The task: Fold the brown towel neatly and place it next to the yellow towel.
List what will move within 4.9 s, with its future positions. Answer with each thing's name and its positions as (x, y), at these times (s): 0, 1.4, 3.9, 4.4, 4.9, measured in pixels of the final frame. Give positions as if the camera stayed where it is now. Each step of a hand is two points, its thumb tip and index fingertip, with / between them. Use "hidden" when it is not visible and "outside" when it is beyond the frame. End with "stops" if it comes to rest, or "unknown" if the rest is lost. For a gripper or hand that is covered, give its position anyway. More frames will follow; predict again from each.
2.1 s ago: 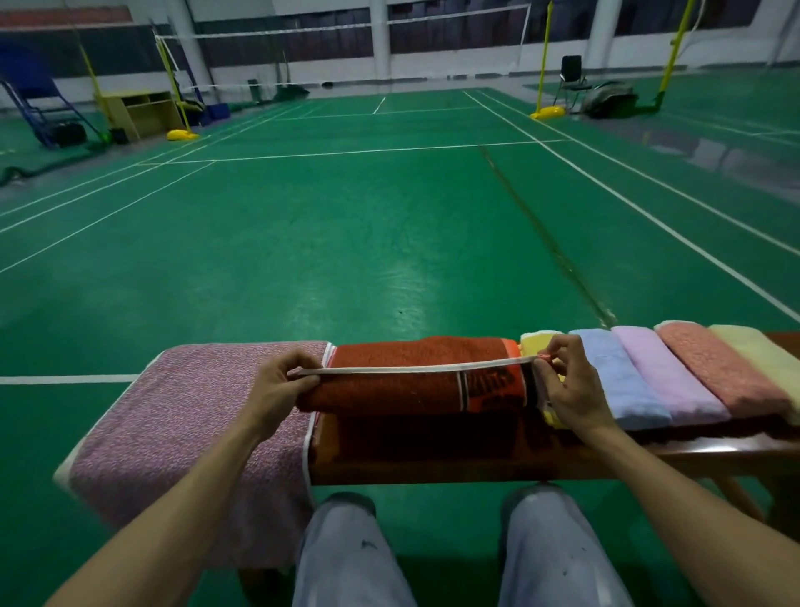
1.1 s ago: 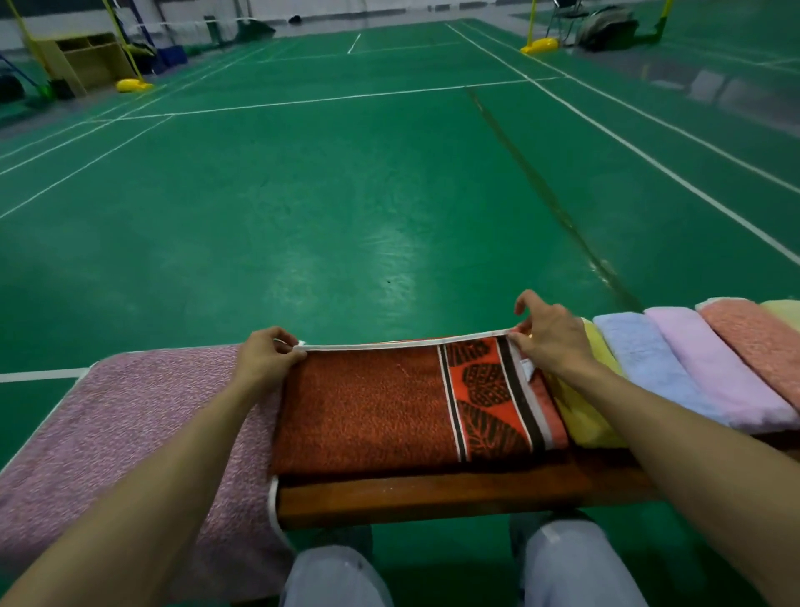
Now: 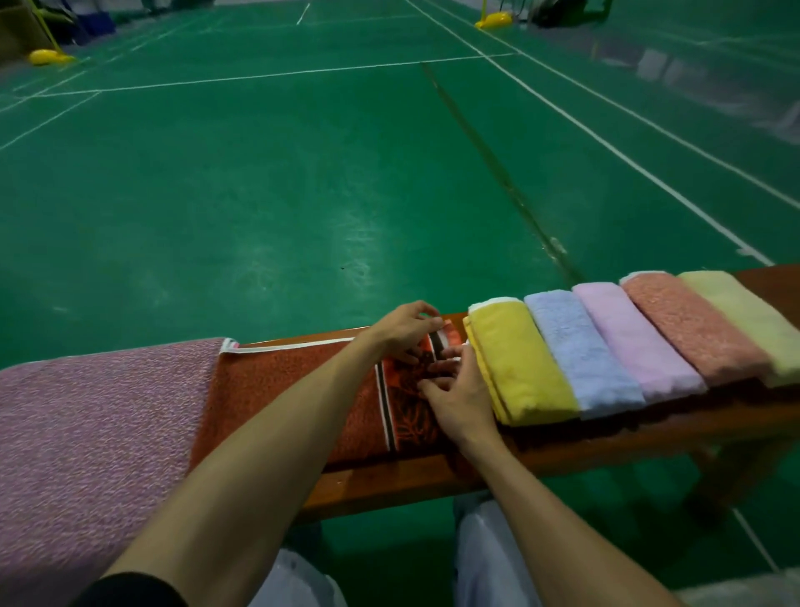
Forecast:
brown patterned towel: (356, 419) (313, 407) (362, 410) (369, 401) (376, 412)
left hand: (442, 320)/(436, 317) (332, 341)/(331, 328) unknown
right hand: (419, 382)/(438, 354) (402, 400)/(409, 386) (359, 466)/(380, 346) (387, 449)/(381, 339) (388, 443)/(385, 343)

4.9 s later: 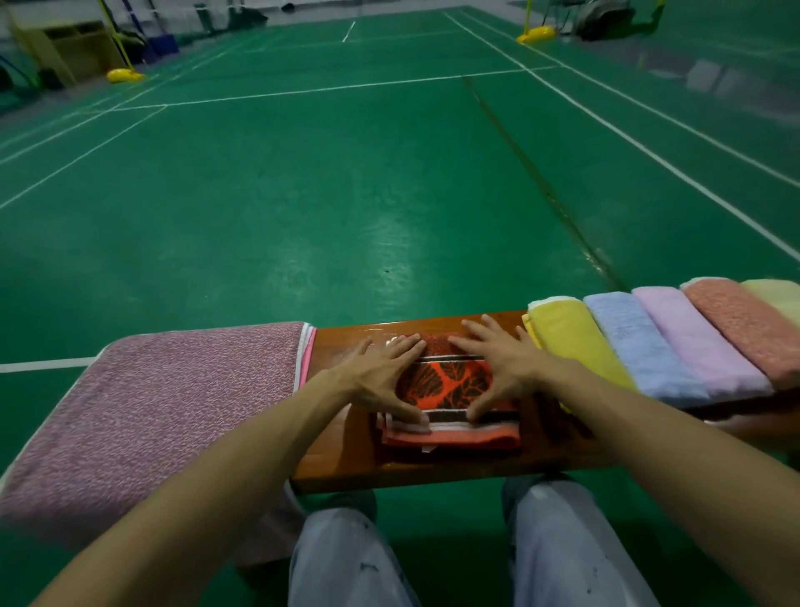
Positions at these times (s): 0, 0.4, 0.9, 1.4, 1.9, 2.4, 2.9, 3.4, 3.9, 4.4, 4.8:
brown patterned towel: (445, 392) (454, 392) (457, 380) (456, 373) (463, 387) (466, 406) (468, 414) (478, 405) (464, 414) (470, 417) (509, 387)
left hand: (426, 415)/(423, 335) (420, 328)/(414, 334) (417, 327)/(412, 318) (403, 324)/(399, 325) (416, 359)/(398, 332) (419, 376)/(421, 371) (436, 390)/(440, 350) (467, 397)/(450, 352) (439, 401)/(425, 357) (422, 427)/(427, 376) (432, 382)/(432, 339)
right hand: (461, 417)/(451, 331) (467, 330)/(494, 319) (482, 321)/(507, 311) (498, 320)/(503, 320) (492, 356)/(503, 329) (495, 383)/(500, 333) (487, 401)/(466, 371) (464, 373)/(465, 342) (475, 404)/(470, 363) (484, 428)/(478, 378) (514, 403)/(509, 359)

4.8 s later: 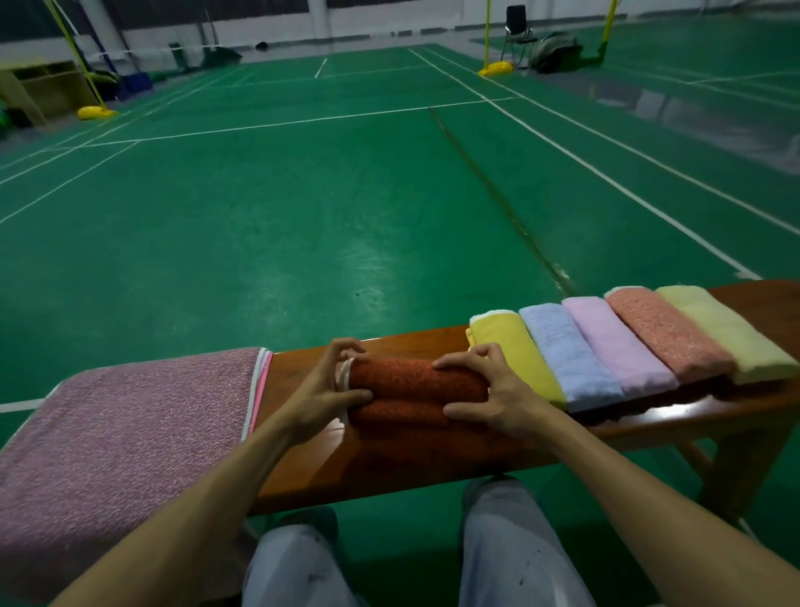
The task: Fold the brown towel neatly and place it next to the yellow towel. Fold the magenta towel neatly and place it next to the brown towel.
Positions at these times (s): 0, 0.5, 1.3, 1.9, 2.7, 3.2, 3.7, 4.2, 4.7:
brown patterned towel: (416, 390) (632, 317) (752, 314) (740, 317) (730, 312) stops
magenta speckled towel: (125, 457) (125, 457) (125, 457) (125, 457) (125, 457) (125, 457) (110, 470) (103, 470) (105, 466)
left hand: (371, 395)/(368, 354) (562, 302)/(577, 282) (723, 283)/(730, 280) (716, 313)/(715, 291) (484, 351)/(470, 325) (259, 392)/(252, 372) (233, 404)/(234, 399) (225, 406)/(228, 405) (223, 406)/(228, 401)
right hand: (444, 409)/(436, 369) (635, 346)/(661, 304) (737, 323)/(784, 317) (719, 327)/(758, 312) (499, 352)/(521, 336) (258, 428)/(274, 400) (227, 435)/(251, 407) (210, 437)/(229, 402) (222, 434)/(236, 389)

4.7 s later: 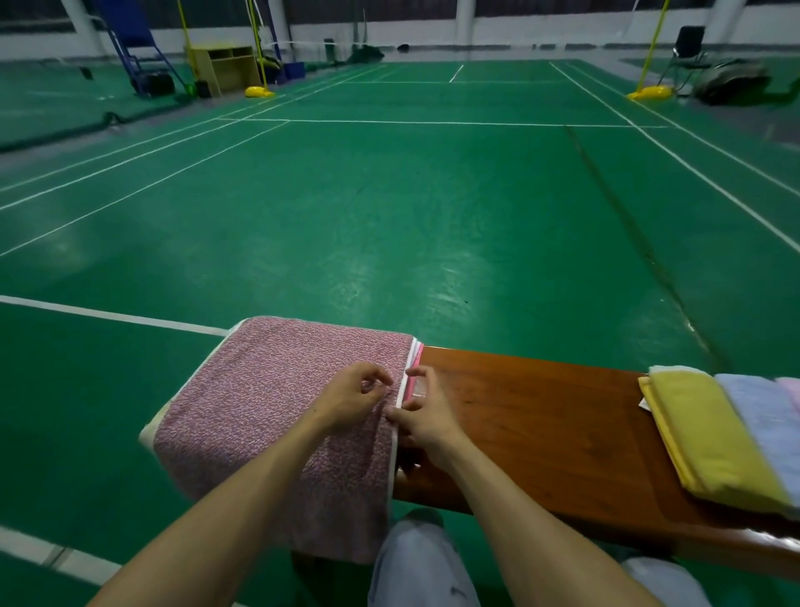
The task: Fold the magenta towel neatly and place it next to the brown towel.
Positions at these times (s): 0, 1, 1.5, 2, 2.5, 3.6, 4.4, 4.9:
magenta speckled towel: (288, 411) (413, 408) (444, 416) (438, 413) (436, 405) (434, 440) (451, 449) (446, 445)
left hand: (386, 387)/(393, 384) (570, 428)/(569, 407) (603, 433)/(593, 401) (599, 419)/(598, 400) (604, 441)/(605, 428) (459, 416)/(452, 415) (373, 403)/(370, 405) (384, 414)/(365, 408)
right hand: (384, 414)/(402, 374) (578, 422)/(600, 397) (618, 413)/(639, 392) (593, 423)/(612, 396) (596, 451)/(607, 408) (524, 423)/(537, 419) (488, 375)/(495, 354) (516, 386)/(521, 365)

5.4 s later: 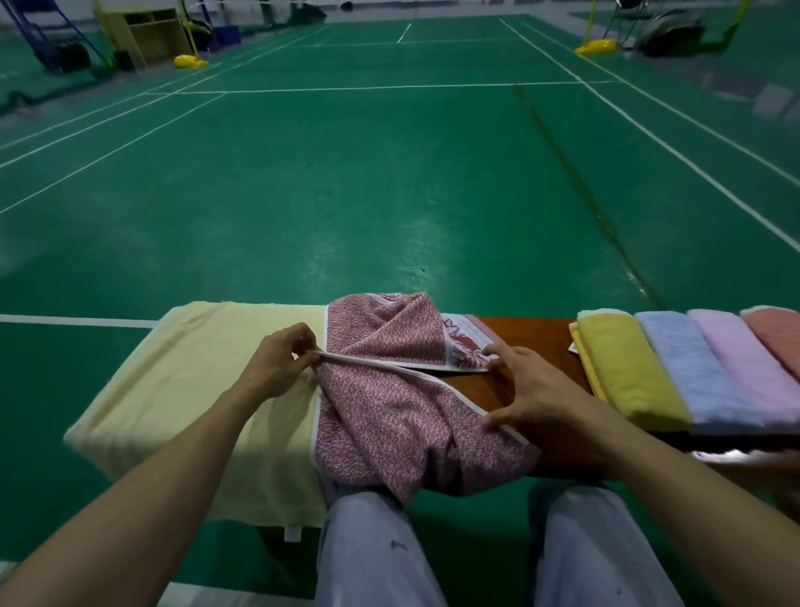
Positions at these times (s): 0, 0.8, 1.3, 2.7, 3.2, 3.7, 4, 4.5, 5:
magenta speckled towel: (406, 403) (416, 397) (414, 398) (424, 401) stops
right hand: (477, 427)/(481, 348) (490, 384)/(496, 360) (494, 416)/(493, 348) (518, 396)/(524, 369) (525, 399)/(522, 374) (525, 387)/(521, 371) (526, 384)/(524, 359) (524, 392)/(533, 349) (528, 389)/(536, 361)

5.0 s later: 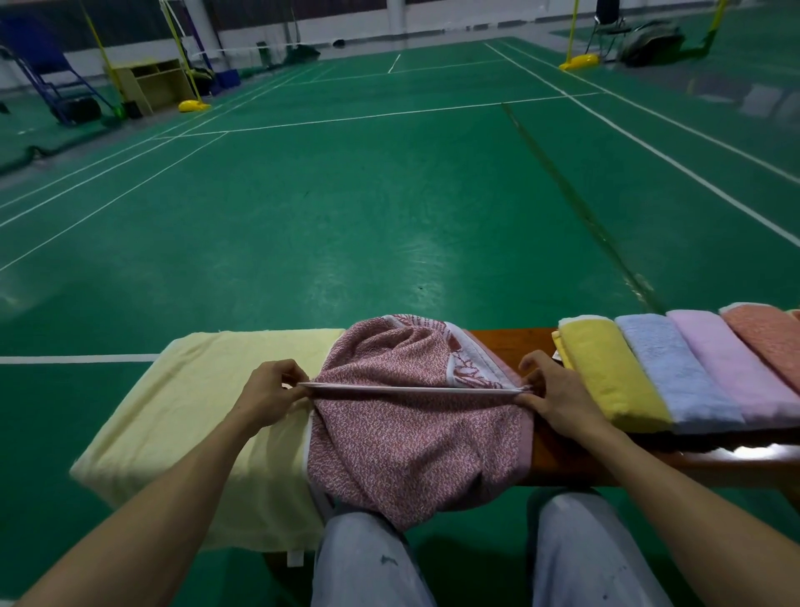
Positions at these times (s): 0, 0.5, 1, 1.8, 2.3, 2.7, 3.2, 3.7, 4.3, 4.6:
magenta speckled towel: (415, 421) (419, 420) (433, 421) (474, 375) (470, 336) (451, 307) (447, 310) (449, 350) (448, 387) (448, 406)
left hand: (311, 393)/(306, 389) (307, 379)/(311, 373) (333, 366)/(333, 361) (378, 296)/(377, 289) (380, 298)/(381, 291) (374, 293)/(375, 287) (353, 302)/(355, 296) (348, 369)/(348, 371) (332, 384)/(330, 390) (322, 399)/(328, 405)
right hand: (512, 399)/(517, 371) (526, 382)/(527, 364) (559, 357)/(568, 334) (542, 281)/(549, 266) (531, 278)/(537, 265) (525, 278)/(527, 266) (541, 297)/(544, 282) (561, 355)/(565, 334) (573, 376)/(577, 359) (572, 391)/(573, 367)

